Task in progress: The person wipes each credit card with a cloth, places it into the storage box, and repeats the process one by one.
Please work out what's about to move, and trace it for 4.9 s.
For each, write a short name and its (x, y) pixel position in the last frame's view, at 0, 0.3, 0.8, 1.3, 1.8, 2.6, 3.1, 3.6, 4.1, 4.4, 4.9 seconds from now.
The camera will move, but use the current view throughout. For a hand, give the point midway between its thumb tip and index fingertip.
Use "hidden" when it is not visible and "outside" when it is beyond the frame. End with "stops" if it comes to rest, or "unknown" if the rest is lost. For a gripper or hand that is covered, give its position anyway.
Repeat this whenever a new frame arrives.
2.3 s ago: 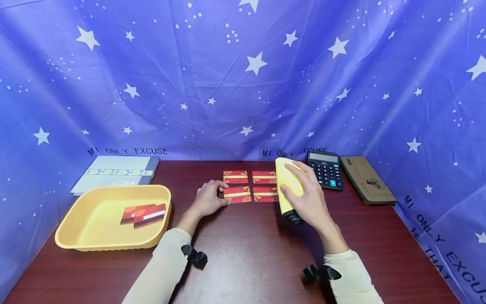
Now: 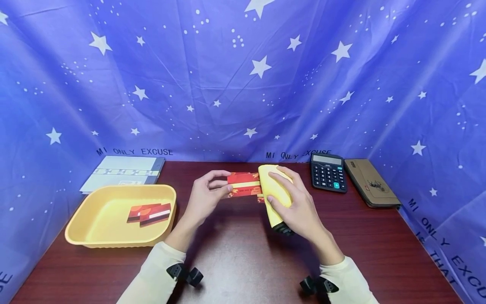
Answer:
folded yellow cloth: (276, 197) (274, 198) (269, 201) (262, 206) (267, 202) (285, 193) stops
left hand: (235, 182) (236, 181) (241, 182) (245, 185) (243, 183) (235, 180) (239, 184) (238, 183) (234, 182) (235, 183) (235, 178)
right hand: (272, 187) (270, 189) (264, 192) (256, 199) (263, 194) (282, 183) stops

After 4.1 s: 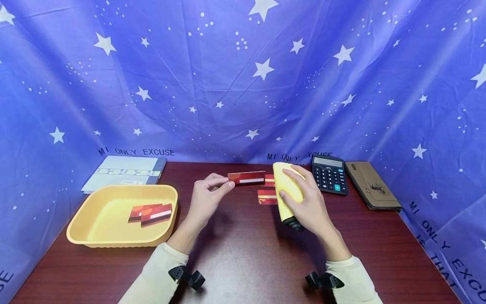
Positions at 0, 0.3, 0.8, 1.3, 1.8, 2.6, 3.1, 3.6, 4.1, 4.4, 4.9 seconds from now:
folded yellow cloth: (289, 193) (288, 193) (288, 193) (282, 197) (276, 200) (266, 206) (262, 209) (273, 201) (286, 194) (288, 193) (290, 193)
red credit card: (247, 178) (247, 179) (246, 181) (246, 183) (248, 185) (245, 188) (248, 188) (252, 188) (254, 186) (248, 183) (209, 177)
left hand: (236, 183) (237, 184) (237, 179) (238, 182) (240, 183) (246, 186) (247, 186) (248, 188) (244, 184) (237, 180) (195, 174)

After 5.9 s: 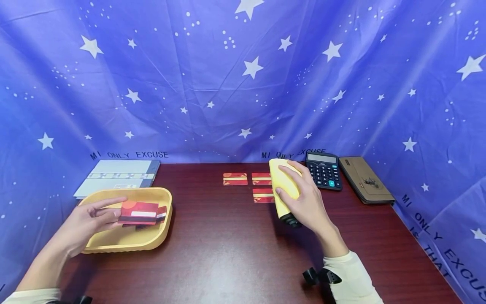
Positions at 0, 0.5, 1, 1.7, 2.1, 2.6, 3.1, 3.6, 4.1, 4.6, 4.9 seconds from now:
folded yellow cloth: (285, 191) (285, 191) (286, 191) (296, 185) (303, 183) (306, 182) (305, 183) (305, 183) (304, 184) (298, 185) (291, 188)
red credit card: (139, 214) (141, 220) (146, 228) stops
red credit card: (264, 195) (264, 195) (264, 195) (264, 195) (264, 195) (264, 195) (264, 195) (265, 194) (265, 195) (258, 186) (249, 180)
left hand: (126, 207) (132, 213) (128, 215) (193, 193) (228, 185) (252, 187) (261, 194) (261, 197) (262, 194) (253, 184) (245, 178)

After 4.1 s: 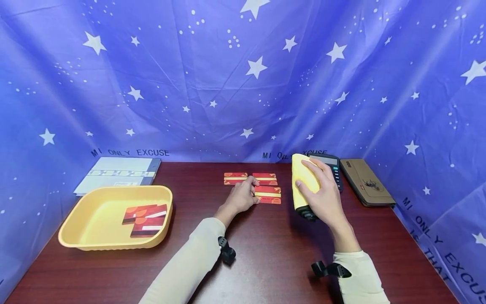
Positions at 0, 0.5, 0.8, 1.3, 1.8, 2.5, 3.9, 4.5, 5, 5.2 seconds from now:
folded yellow cloth: (305, 185) (299, 186) (293, 188) (282, 193) (274, 197) (265, 201) (283, 192) stops
red credit card: (267, 195) (261, 186) (253, 181) (242, 179) (245, 182) (242, 186) (250, 182) stops
left hand: (263, 194) (255, 184) (246, 178) (234, 177) (237, 180) (246, 184) (240, 182) (239, 184) (239, 182) (238, 180)
right hand: (304, 172) (298, 174) (291, 177) (279, 183) (270, 187) (260, 193) (278, 183) (282, 181) stops

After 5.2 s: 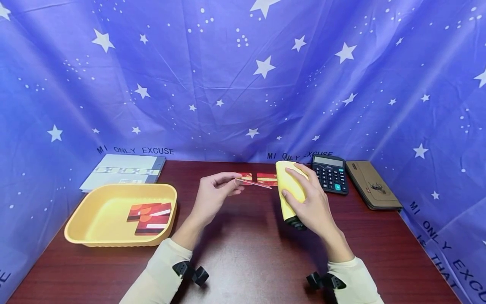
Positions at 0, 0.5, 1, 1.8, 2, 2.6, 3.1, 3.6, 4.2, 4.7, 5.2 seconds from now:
folded yellow cloth: (291, 192) (291, 192) (291, 191) (285, 195) (283, 197) (276, 200) (268, 204) (266, 206) (283, 197) (294, 191) (296, 191)
red credit card: (254, 183) (253, 181) (250, 179) (253, 181) (253, 182) (253, 184) (248, 184) (253, 185) (258, 185) (254, 180) (213, 173)
left hand: (243, 180) (242, 181) (239, 175) (241, 179) (242, 179) (247, 182) (251, 184) (251, 185) (249, 184) (242, 178) (199, 169)
right hand: (288, 182) (288, 182) (289, 182) (283, 185) (280, 187) (272, 190) (263, 197) (262, 198) (279, 186) (290, 182) (292, 181)

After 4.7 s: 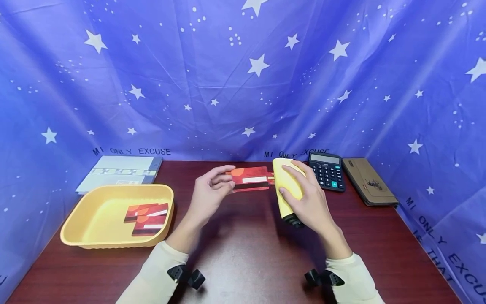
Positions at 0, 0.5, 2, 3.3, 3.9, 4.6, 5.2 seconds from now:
folded yellow cloth: (289, 189) (291, 189) (293, 190) (298, 187) stops
red credit card: (250, 178) (208, 172) (151, 203) (152, 215) stops
left hand: (237, 177) (194, 168) (138, 198) (197, 173) (228, 167) (232, 178) (232, 177)
right hand: (285, 180) (288, 178) (290, 179) (296, 176) stops

